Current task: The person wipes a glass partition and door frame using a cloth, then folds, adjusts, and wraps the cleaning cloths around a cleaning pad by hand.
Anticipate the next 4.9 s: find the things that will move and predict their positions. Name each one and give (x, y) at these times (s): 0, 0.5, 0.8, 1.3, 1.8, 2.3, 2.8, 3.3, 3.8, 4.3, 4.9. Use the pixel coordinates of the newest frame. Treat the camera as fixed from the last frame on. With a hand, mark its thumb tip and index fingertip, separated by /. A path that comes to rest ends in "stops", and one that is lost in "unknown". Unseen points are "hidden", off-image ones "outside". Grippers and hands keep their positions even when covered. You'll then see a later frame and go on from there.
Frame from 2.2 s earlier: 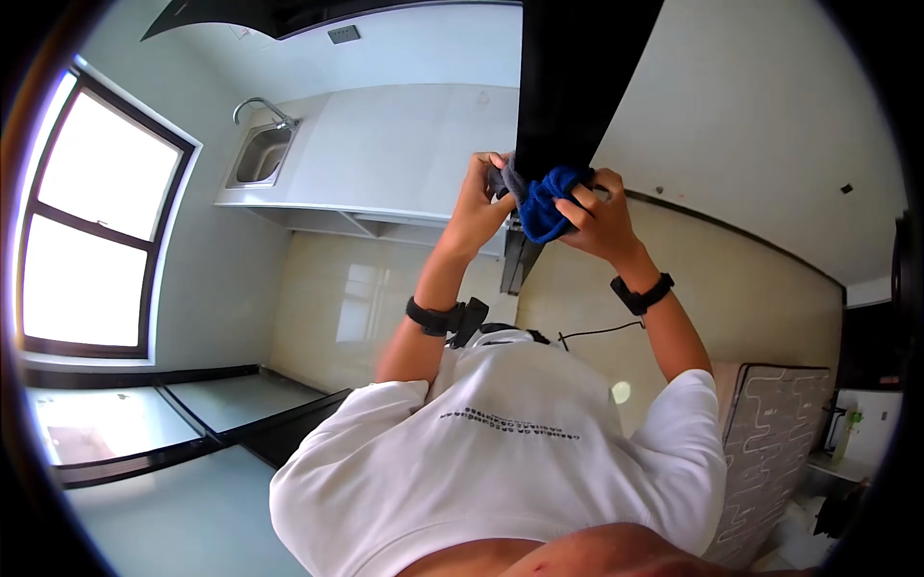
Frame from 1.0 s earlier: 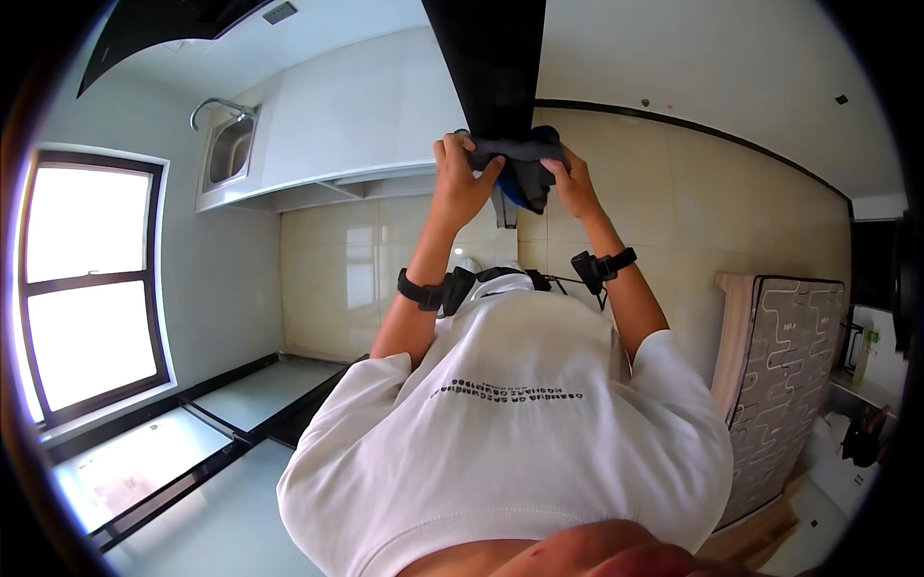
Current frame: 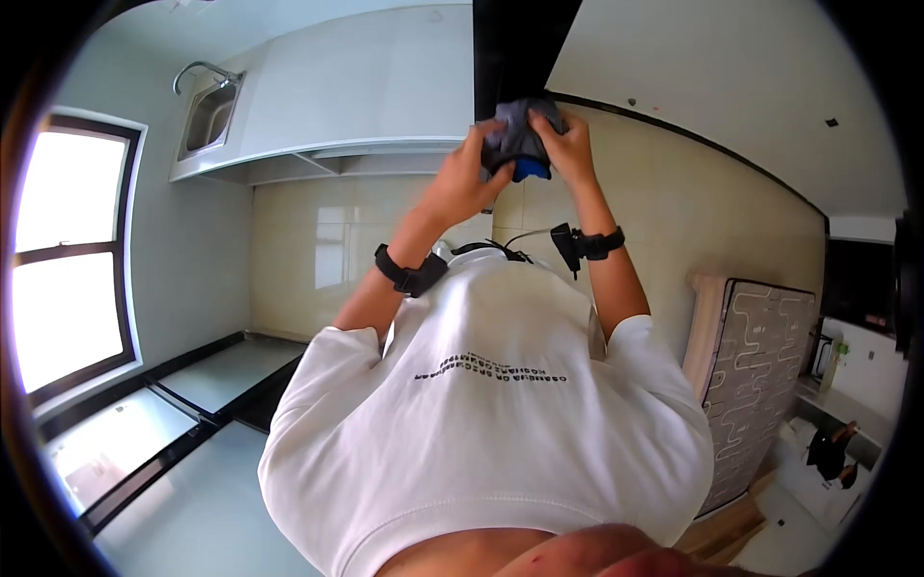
blue and gray cleaning cloth: (521, 137) (525, 128) (517, 156) (537, 132) (546, 104) (548, 116) (522, 157) (515, 106) (495, 96) (488, 121) (487, 160)
left hand: (505, 164)/(497, 118) (511, 168)/(495, 109) (520, 188)/(498, 145) (536, 185)/(529, 130) (490, 148)/(490, 124) (521, 176)/(530, 162) (528, 186)/(517, 183) (384, 51)/(387, 43) (398, 74)/(406, 56) (504, 141)/(455, 88) (479, 154)/(479, 94)
right hand: (526, 111)/(529, 113) (521, 109)/(553, 79) (513, 142)/(547, 119) (551, 103)/(546, 91) (572, 69)/(561, 49) (565, 68)/(541, 55) (529, 126)/(517, 118) (589, 80)/(598, 81) (534, 47)/(525, 59) (501, 70)/(494, 71) (529, 133)/(519, 129)

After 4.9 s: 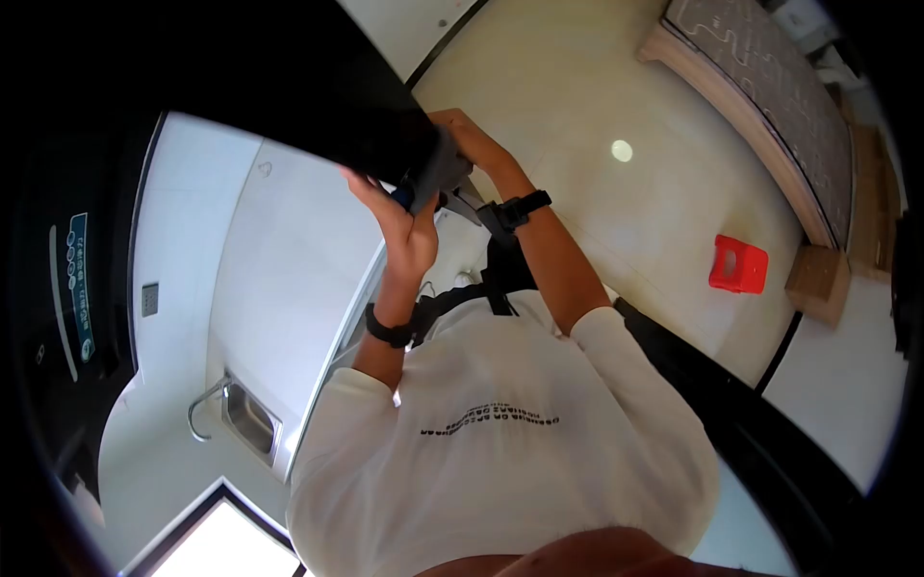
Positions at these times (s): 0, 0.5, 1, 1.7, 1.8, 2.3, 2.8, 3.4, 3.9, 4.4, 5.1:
blue and gray cleaning cloth: (436, 173) (423, 169) (316, 210) (392, 172) (366, 160) (388, 169) (344, 168) (410, 179) (421, 215) (416, 220) (422, 196)
left hand: (424, 177)/(347, 141) (429, 192)/(386, 159) (326, 200)/(285, 147) (347, 149)/(343, 127) (303, 128)/(296, 103) (360, 135)/(351, 110) (319, 115)/(266, 84) (391, 154)/(371, 143) (402, 180)/(401, 168) (389, 185)/(383, 149) (403, 193)/(378, 153)
right hand: (425, 111)/(415, 123) (422, 131)/(435, 126) (317, 205)/(342, 144) (395, 191)/(446, 147) (385, 176)/(448, 122) (396, 210)/(409, 182) (368, 247)/(411, 157) (432, 199)/(437, 162) (449, 227)/(430, 192) (452, 239)/(424, 216) (444, 202)/(441, 166)

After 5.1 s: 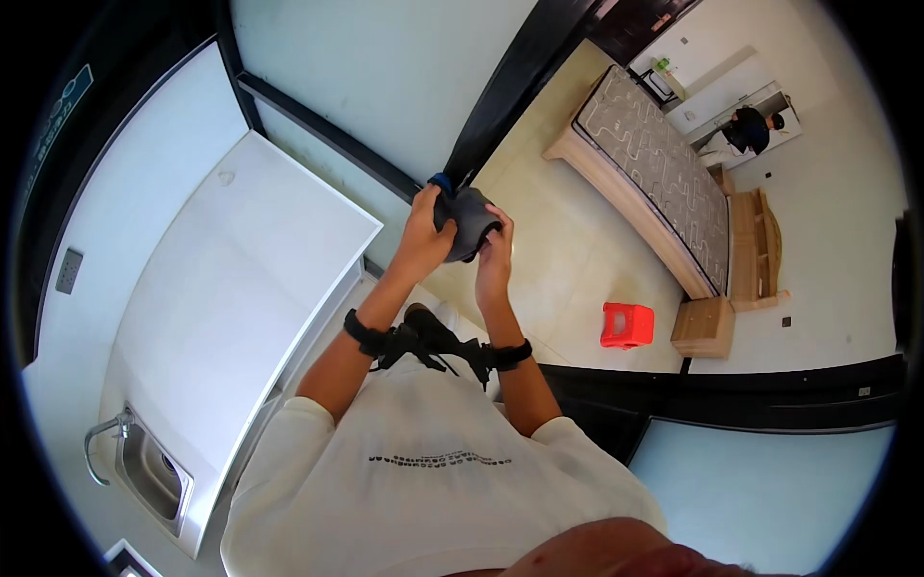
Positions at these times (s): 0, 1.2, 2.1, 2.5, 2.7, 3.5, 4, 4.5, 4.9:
blue and gray cleaning cloth: (465, 221) (445, 209) (449, 234) (449, 220) (450, 215) (438, 227) (441, 225) (445, 210) (456, 208)
left hand: (448, 216)/(433, 181) (435, 223)/(423, 193) (433, 216)/(432, 204) (428, 216)/(422, 196) (433, 225)/(423, 202) (419, 216)/(415, 199) (423, 216)/(420, 193) (432, 207)/(431, 190) (450, 219)/(442, 195)
right hand: (487, 225)/(485, 201) (448, 217)/(478, 175) (456, 210)/(475, 187) (441, 224)/(472, 196) (445, 221)/(468, 194) (440, 226)/(455, 208) (439, 229)/(447, 212) (443, 227)/(461, 214) (454, 216)/(469, 202)

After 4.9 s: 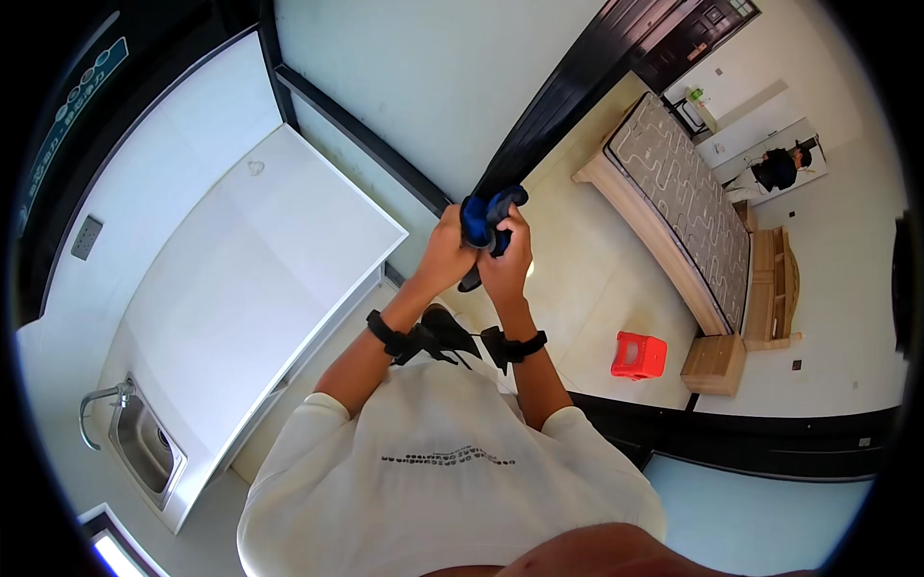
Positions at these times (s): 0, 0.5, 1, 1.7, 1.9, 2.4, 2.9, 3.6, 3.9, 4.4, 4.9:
blue and gray cleaning cloth: (487, 226) (475, 232) (466, 241) (521, 126) (500, 154) (500, 183) (572, 93) (499, 194) (551, 136) (593, 96) (508, 175)
left hand: (480, 237)/(474, 212) (461, 224)/(449, 228) (461, 240)/(454, 207) (519, 138)/(525, 106) (502, 154)/(501, 127) (508, 178)/(494, 159) (601, 83)/(571, 34) (505, 184)/(480, 167) (551, 136)/(523, 101) (588, 118)/(539, 94) (505, 178)/(491, 128)
right hand: (484, 234)/(501, 222) (479, 230)/(498, 215) (467, 248)/(484, 225) (521, 153)/(556, 125) (533, 150)/(548, 120) (468, 224)/(474, 210) (631, 180)/(603, 138) (488, 214)/(523, 177) (555, 147)/(583, 109) (628, 68)/(627, 14) (537, 161)/(528, 131)

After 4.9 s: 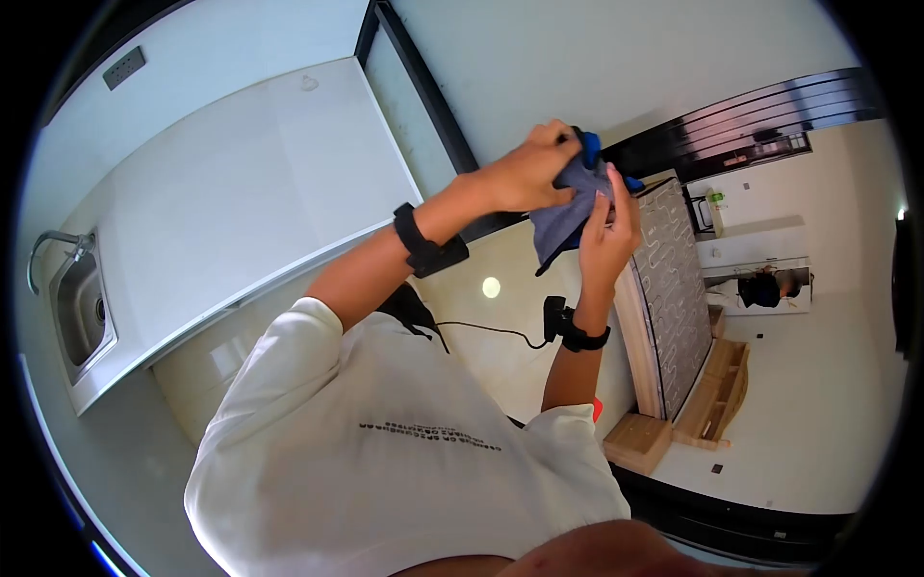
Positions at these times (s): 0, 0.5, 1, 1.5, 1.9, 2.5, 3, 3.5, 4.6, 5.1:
blue and gray cleaning cloth: (576, 190) (582, 186) (549, 204) (512, 232) (516, 225) (505, 223) (485, 236) (476, 228) (449, 157) (471, 195)
left hand: (573, 192)/(579, 148) (560, 211)/(554, 177) (540, 222)/(530, 187) (506, 244)/(505, 210) (509, 234)/(512, 203) (502, 230)/(511, 199) (481, 239)/(486, 206) (474, 254)/(486, 216) (435, 169)/(448, 132) (448, 208)/(470, 178)
right hand: (604, 191)/(610, 165) (590, 203)/(605, 191) (540, 211)/(569, 199) (514, 234)/(530, 223) (518, 227)/(533, 217) (510, 222)/(518, 227) (500, 228)/(496, 237) (476, 233)/(473, 226) (413, 229)/(430, 209) (415, 218)/(423, 207)

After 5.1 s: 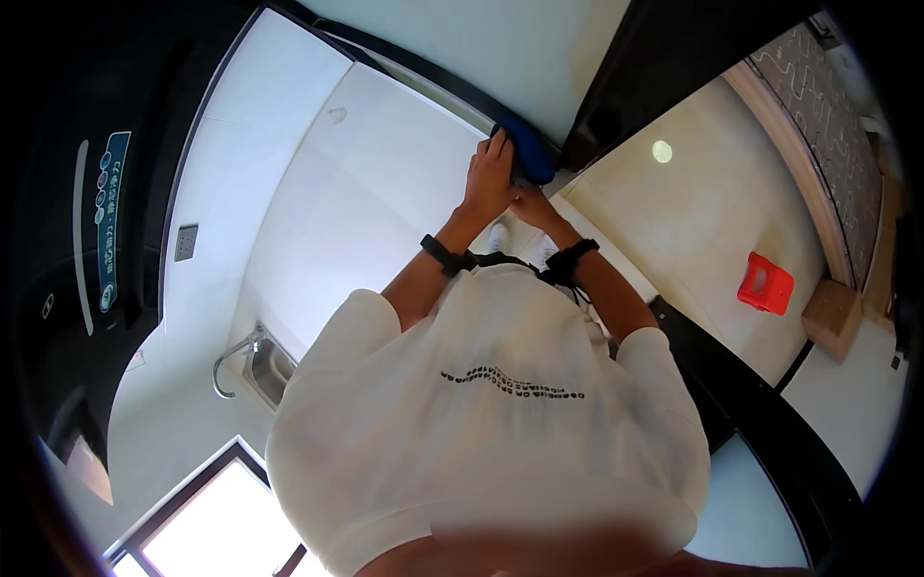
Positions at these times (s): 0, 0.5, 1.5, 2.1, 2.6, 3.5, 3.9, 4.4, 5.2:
blue and gray cleaning cloth: (525, 151) (486, 152) (471, 92) (546, 254) (704, 456) (699, 477) (701, 464) (687, 490) (671, 480)
left hand: (509, 178)/(512, 136) (477, 144)/(481, 111) (473, 115)/(438, 85) (525, 228)/(528, 213) (717, 460)/(724, 459) (710, 462)/(709, 454) (737, 466)/(730, 468) (689, 472)/(701, 479) (689, 424)/(694, 425)
right hand: (496, 189)/(502, 170) (480, 194)/(497, 194) (480, 148)/(486, 137) (577, 294)/(587, 293) (689, 496)/(697, 488) (690, 512)/(684, 500) (674, 491)/(689, 474) (680, 492)/(686, 498) (669, 471)/(675, 484)

